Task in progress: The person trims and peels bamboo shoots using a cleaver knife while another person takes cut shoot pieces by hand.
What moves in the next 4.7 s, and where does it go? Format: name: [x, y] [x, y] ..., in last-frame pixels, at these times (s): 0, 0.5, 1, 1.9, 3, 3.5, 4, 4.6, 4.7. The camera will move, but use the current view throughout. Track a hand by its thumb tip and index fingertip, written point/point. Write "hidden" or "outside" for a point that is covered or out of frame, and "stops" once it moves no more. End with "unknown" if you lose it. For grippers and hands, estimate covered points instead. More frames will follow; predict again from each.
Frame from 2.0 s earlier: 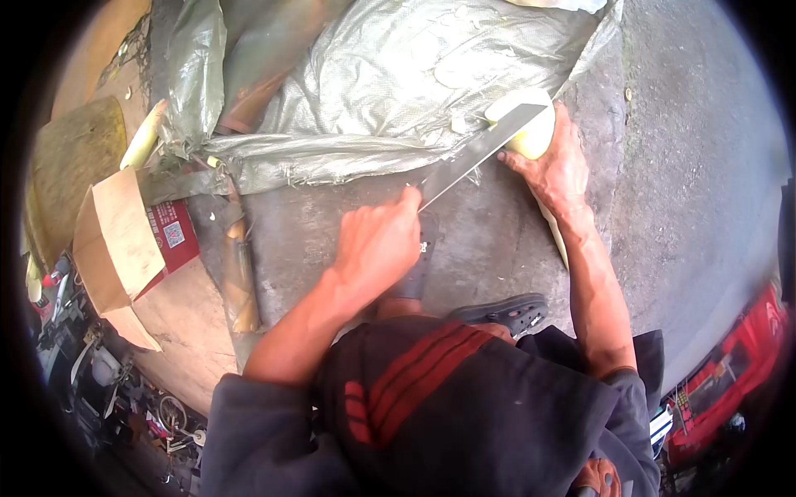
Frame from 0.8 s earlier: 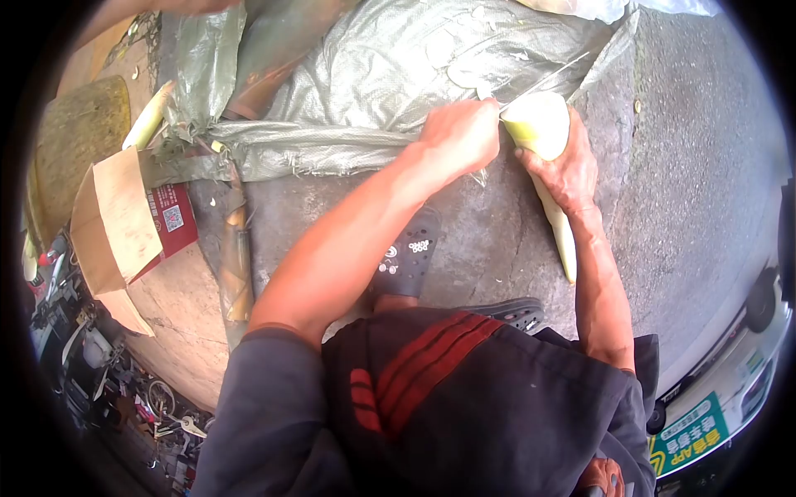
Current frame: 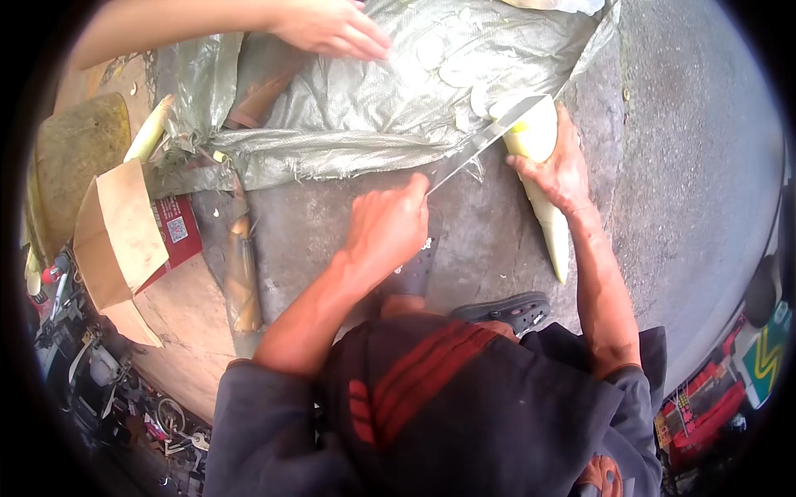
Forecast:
steel cleaver knife: [480, 142] [487, 155] [521, 127] [497, 139] [520, 101] [531, 93] [524, 72] [473, 110] [473, 117]
left hand: [421, 204]/[416, 196] [417, 219]/[413, 210] [455, 187]/[451, 178] [431, 199]/[428, 190] [463, 159]/[462, 149] [476, 143]/[475, 133] [486, 110]/[482, 115] [420, 169]/[414, 157] [416, 179]/[410, 168]
right hand: [516, 159]/[560, 104] [513, 153]/[556, 102] [512, 155]/[555, 104] [522, 145]/[565, 99] [510, 159]/[549, 106] [507, 161]/[550, 106] [511, 159]/[554, 105] [532, 176]/[567, 124] [529, 177]/[566, 126]

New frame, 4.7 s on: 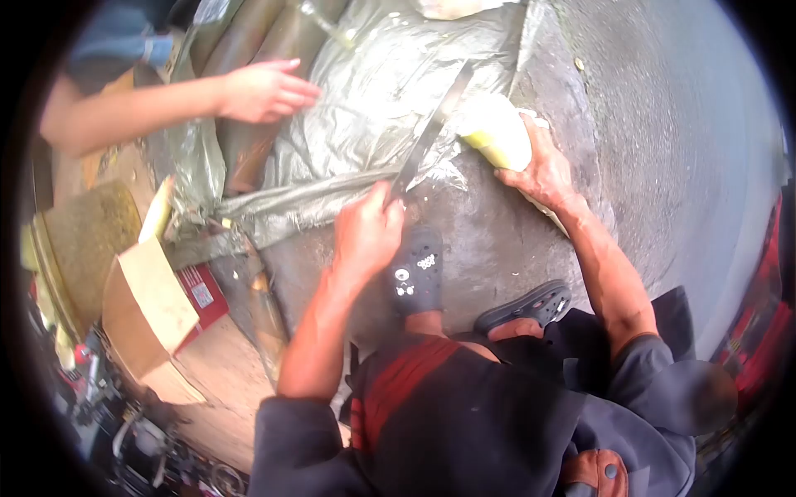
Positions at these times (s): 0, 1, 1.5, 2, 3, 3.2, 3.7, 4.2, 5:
steel cleaver knife: [430, 133] [466, 176] [413, 177] [417, 168] [419, 180] [412, 169] [428, 175] [464, 177] [432, 174]
long peeled bamboo shoot: [522, 166] [533, 195] [518, 181] [510, 177] [508, 186] [505, 185] [525, 168] [520, 174] [498, 168]
left hand: [396, 202]/[389, 194] [420, 243]/[418, 234] [391, 250]/[386, 248] [392, 242]/[386, 243] [392, 245]/[386, 249] [388, 242]/[382, 245] [397, 245]/[389, 250] [425, 227]/[421, 226] [401, 233]/[397, 232]
right hand: [501, 171]/[520, 113] [486, 186]/[515, 135] [491, 190]/[515, 136] [480, 181]/[505, 122] [474, 161]/[473, 126] [470, 163]/[470, 128] [507, 180]/[516, 121] [495, 186]/[513, 134] [468, 180]/[481, 130]

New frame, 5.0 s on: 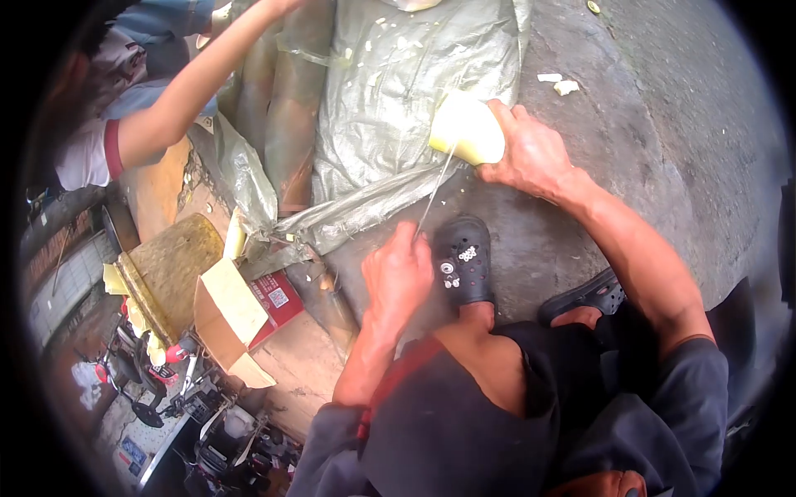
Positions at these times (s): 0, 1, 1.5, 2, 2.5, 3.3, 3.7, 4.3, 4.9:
steel cleaver knife: [443, 171] [447, 145] [452, 128] [454, 169] [415, 186] [384, 226] [375, 234] [356, 273] [359, 257]
long peeled bamboo shoot: [512, 152] [524, 169] [523, 168] [599, 140] [584, 135] stops
left hand: [420, 234]/[416, 233] [424, 209]/[412, 209] [434, 180]/[424, 169] [425, 215]/[420, 211] [401, 254]/[394, 260] [383, 282]/[380, 287] [379, 292]/[376, 293] [372, 315]/[370, 315] [371, 307]/[371, 307]
right hand: [489, 169]/[493, 112] [482, 171]/[485, 106] [481, 173]/[489, 107] [561, 117]/[597, 71] [488, 137]/[447, 86] [340, 128]/[286, 90] [152, 160]/[116, 157] [149, 251]/[172, 221] [228, 95]/[259, 11]

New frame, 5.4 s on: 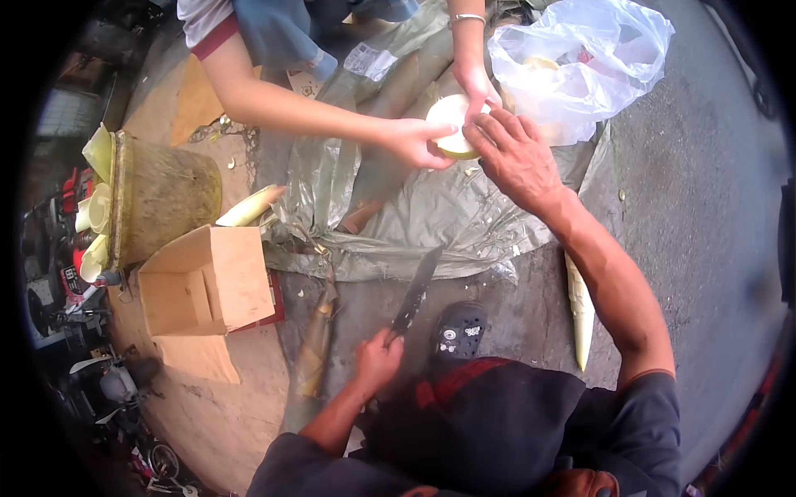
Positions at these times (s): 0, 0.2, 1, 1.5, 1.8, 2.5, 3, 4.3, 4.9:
steel cleaver knife: [418, 288] [423, 283] [479, 275] [508, 267] [521, 262] [548, 229] [554, 216] [540, 218] [543, 192]
thick round bamboo shoot piece: [456, 127] [477, 138] [522, 247] [526, 246] [527, 248] [526, 245] [525, 244] [522, 236] [519, 244]
left hand: [400, 338]/[396, 337] [402, 336]/[398, 334] [457, 295]/[458, 286] [455, 306]/[460, 290] [470, 306]/[474, 290] [503, 275]/[503, 264] [514, 259]/[512, 250] [497, 263]/[495, 252] [505, 236]/[503, 227]
right hand: [491, 154]/[472, 128] [484, 168]/[488, 143] [552, 226]/[534, 225] [552, 220]/[528, 226] [554, 223]/[531, 225] [543, 228]/[532, 230] [549, 228]/[531, 230] [546, 211]/[528, 210] [538, 222]/[521, 224]

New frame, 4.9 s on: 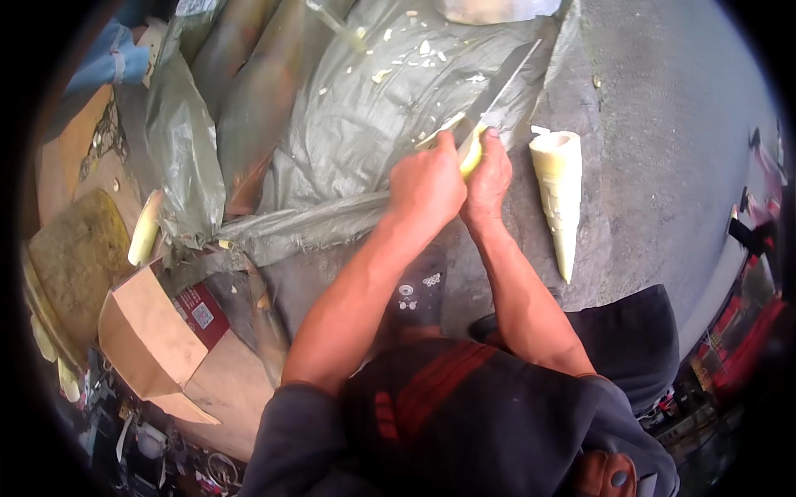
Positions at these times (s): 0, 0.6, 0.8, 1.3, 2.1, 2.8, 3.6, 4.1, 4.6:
steel cleaver knife: [495, 89] [475, 148] [486, 130] [493, 111] [497, 135] [502, 107] [463, 118] [461, 190] [472, 157]
thick round bamboo shoot piece: [469, 149] [466, 138] [473, 148] [471, 164] [464, 142] [452, 144] [453, 170] [458, 159] [448, 158]
left hand: [448, 161]/[442, 148] [429, 221]/[423, 211] [436, 203]/[429, 191] [442, 184]/[437, 173] [436, 204]/[434, 192] [451, 173]/[443, 163] [416, 185]/[411, 169] [401, 263]/[397, 254] [418, 227]/[415, 216]
right hand: [492, 131]/[468, 134] [505, 124]/[476, 122] [505, 130]/[479, 126] [494, 145]/[470, 137] [500, 129]/[476, 122] [491, 136]/[461, 138] [479, 149]/[450, 146] [494, 150]/[465, 149] [489, 146]/[468, 142]

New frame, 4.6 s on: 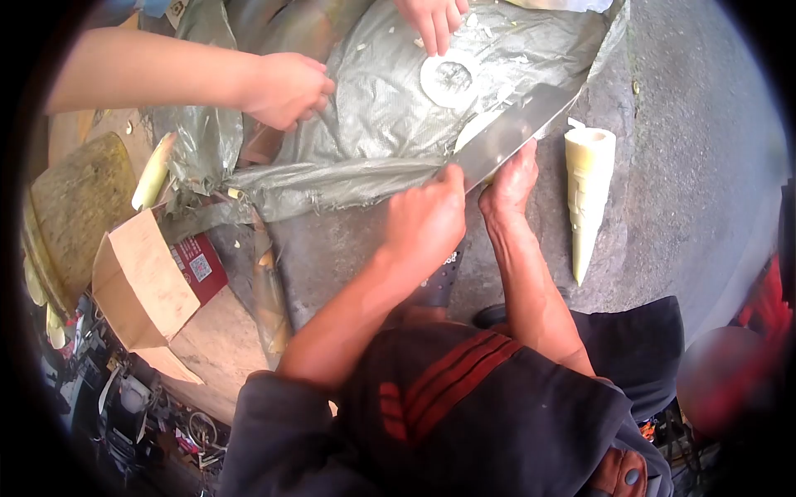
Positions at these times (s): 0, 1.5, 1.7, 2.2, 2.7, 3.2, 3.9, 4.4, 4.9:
steel cleaver knife: [510, 134] [536, 113] [541, 107] [538, 114] [488, 92] [494, 144] [519, 96] [492, 114] [465, 138]
thick round bamboo shoot piece: [483, 134] [485, 121] [484, 118] [481, 118] [477, 146] [472, 135] [481, 147] [472, 155] [473, 163]
left hand: [444, 199]/[443, 187] [465, 177]/[462, 166] [470, 170]/[465, 156] [460, 169]/[458, 158] [442, 161]/[440, 151] [423, 214]/[421, 204] [456, 161]/[453, 149] [430, 183]/[427, 172] [429, 194]/[426, 176]
right hand: [527, 128]/[505, 121] [496, 118]/[493, 113] [503, 120]/[491, 114] [525, 122]/[493, 113] [508, 117]/[484, 116] [519, 124]/[488, 121] [512, 120]/[482, 125] [505, 125]/[476, 131] [510, 133]/[480, 135]

